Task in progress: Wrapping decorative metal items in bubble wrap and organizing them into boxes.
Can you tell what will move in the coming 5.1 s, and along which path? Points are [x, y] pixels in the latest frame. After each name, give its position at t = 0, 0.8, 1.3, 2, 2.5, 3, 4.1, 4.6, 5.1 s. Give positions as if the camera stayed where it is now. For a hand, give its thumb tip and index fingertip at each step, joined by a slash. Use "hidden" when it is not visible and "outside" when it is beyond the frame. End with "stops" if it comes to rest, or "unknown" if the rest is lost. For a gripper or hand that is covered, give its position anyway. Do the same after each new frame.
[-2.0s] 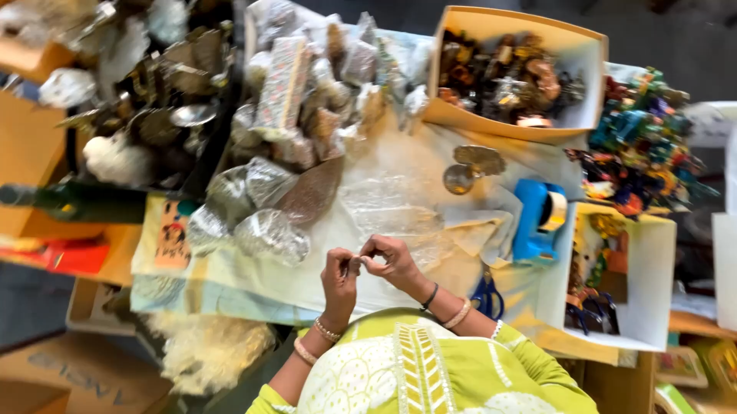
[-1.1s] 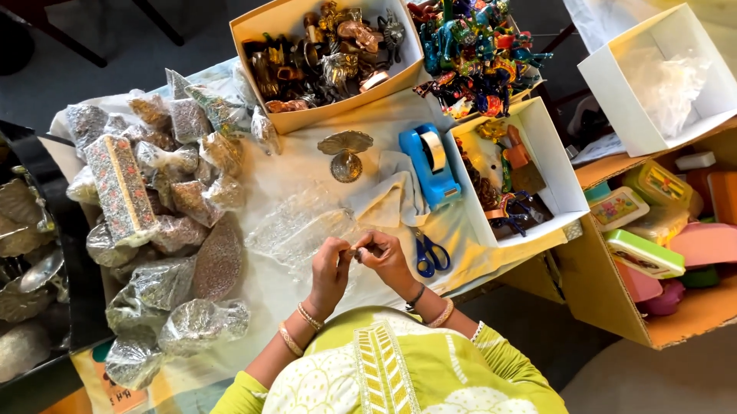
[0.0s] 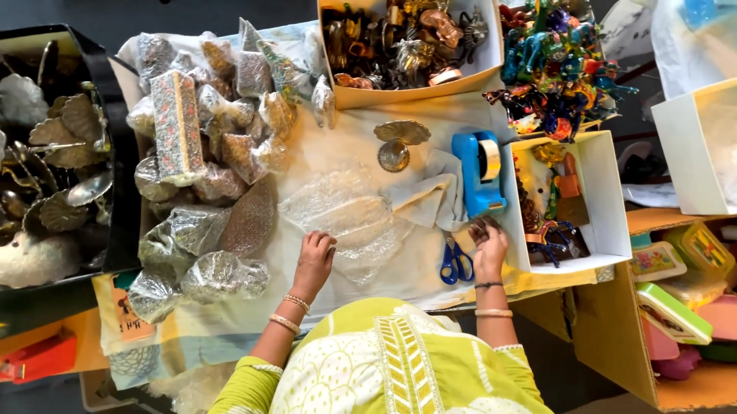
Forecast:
clear bubble wrap sheet: [348, 221] [348, 221] [348, 221] [348, 221] [348, 221] [348, 221] [333, 227] [334, 228] [334, 234]
bubble-wrapped silver pedestal dish: [225, 277] [225, 277] [219, 285] [208, 284] [215, 290] [210, 287] [212, 283] stops
left hand: [333, 250]/[333, 243] [321, 283]/[319, 280] [255, 297]/[218, 297] [249, 291]/[216, 290] [248, 306]/[201, 309] [256, 285]/[213, 278] [229, 281]/[182, 274] [245, 283]/[198, 267] [226, 287]/[187, 278]
right hand: [490, 224]/[486, 217] [364, 242]/[359, 236] [279, 286]/[268, 266] [256, 285]/[237, 263] [281, 270]/[271, 254] [323, 251]/[317, 243] [370, 241]/[364, 233] [372, 243]/[366, 236] [389, 240]/[384, 231]

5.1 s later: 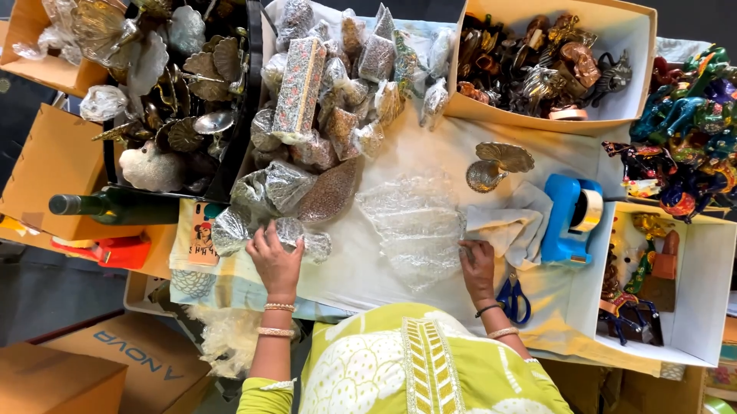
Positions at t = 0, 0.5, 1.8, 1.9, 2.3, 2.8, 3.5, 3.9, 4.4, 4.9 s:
clear bubble wrap sheet: [412, 228] [413, 232] [421, 234] [422, 234] [430, 243] [437, 238] [422, 235] [423, 236] [424, 237] [431, 238]
white wiping cloth: [510, 228] [510, 228] [521, 220] [527, 219] [527, 219] [527, 219] [529, 220] stops
left hand: [301, 241]/[273, 221] [304, 244]/[267, 232] [408, 255]/[404, 239] [413, 238]/[408, 235] [435, 214]/[445, 191] [449, 200]/[465, 192] [444, 234]/[458, 214] [445, 235]/[461, 218] [446, 233]/[460, 213] [436, 200]/[438, 193]
right hand: [462, 253]/[461, 243] [460, 253]/[461, 243] [502, 238]/[511, 233] [478, 239]/[481, 235] [453, 243]/[472, 219] [466, 222]/[471, 203] [466, 207]/[469, 207] [456, 208]/[463, 206] [491, 190]/[493, 193] [501, 212]/[506, 215]

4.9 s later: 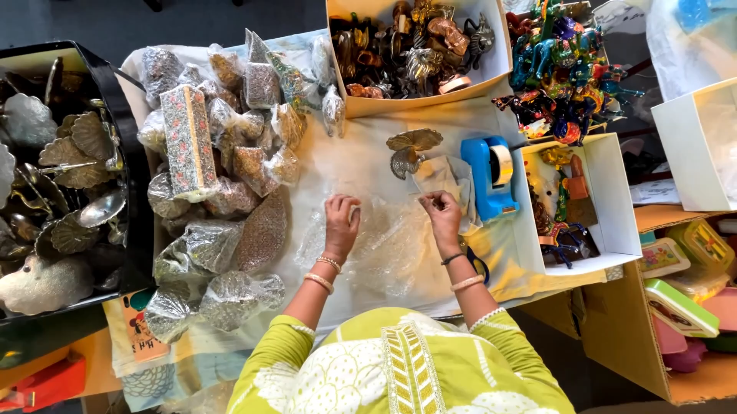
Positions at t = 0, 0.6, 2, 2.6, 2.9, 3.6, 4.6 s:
clear bubble wrap sheet: [371, 244] [357, 235] [357, 235] [357, 235] [357, 235] [380, 230] [374, 227]
left hand: [358, 210]/[357, 202] [376, 218]/[375, 217] [283, 375]/[277, 375] [283, 374]/[282, 375] [275, 379]/[272, 384] [376, 247]/[375, 220] [361, 231]/[355, 212]
right hand: [420, 199]/[426, 200] [416, 210]/[400, 215] [382, 246]/[379, 243] [391, 248]/[388, 245] [400, 249]/[403, 240] [424, 226]/[429, 211] [411, 217]/[414, 209]

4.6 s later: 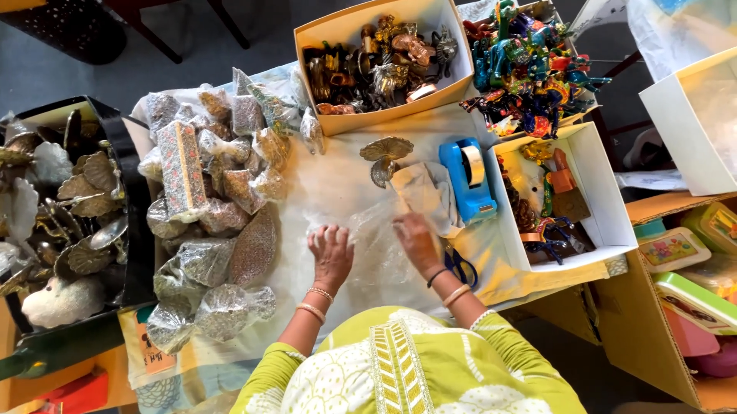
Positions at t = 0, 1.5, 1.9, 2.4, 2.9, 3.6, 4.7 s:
dark purple figurine: hidden [531, 212] [531, 212] [523, 183] [552, 192] [508, 187] [517, 205]
brown rectangular metal stand: [570, 205] [570, 205] [570, 205] [570, 205] [570, 205] [570, 205] [553, 197]
left hand: [352, 247]/[344, 229] [341, 277]/[336, 250] [345, 286]/[340, 253] stops
right hand: [396, 228]/[397, 220] [461, 231]/[463, 227] [520, 197]/[523, 190] [516, 178]/[515, 170] [560, 183]/[546, 177] [492, 184]/[507, 177] [549, 203]/[567, 197]

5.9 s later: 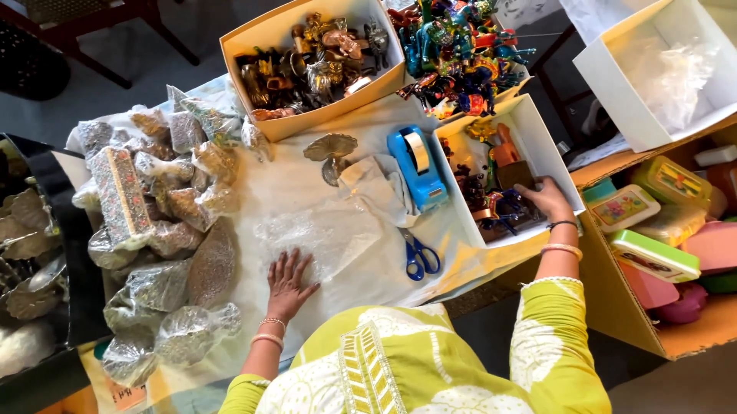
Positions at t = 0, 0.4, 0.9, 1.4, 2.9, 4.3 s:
brown rectangular metal stand: [515, 176] [511, 178] [537, 186] [537, 181] [530, 191] [530, 191]
right hand: [514, 188]/[531, 178] [512, 190]/[527, 174] [552, 169]/[553, 165] [522, 182]/[535, 172] [348, 245]/[342, 222] [352, 246]/[343, 223]

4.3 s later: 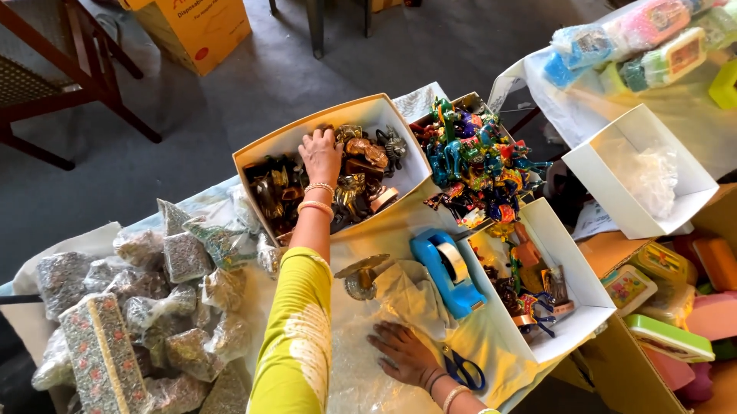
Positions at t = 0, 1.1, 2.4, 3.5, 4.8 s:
white wiping cloth: [411, 293] [411, 293] [411, 293] [411, 293] [302, 386]
gold metal tree ornament: [342, 137] [336, 132] [337, 356] [345, 375] [327, 379]
left hand: [341, 145]/[331, 139] [317, 123]/[315, 122] [309, 332]/[312, 326] [333, 364]/[335, 355] [325, 366]/[326, 347]
right hand: [380, 361]/[369, 337] [380, 364]/[369, 339] [381, 347]/[372, 318] [367, 355]/[355, 360] [315, 398]/[303, 367]

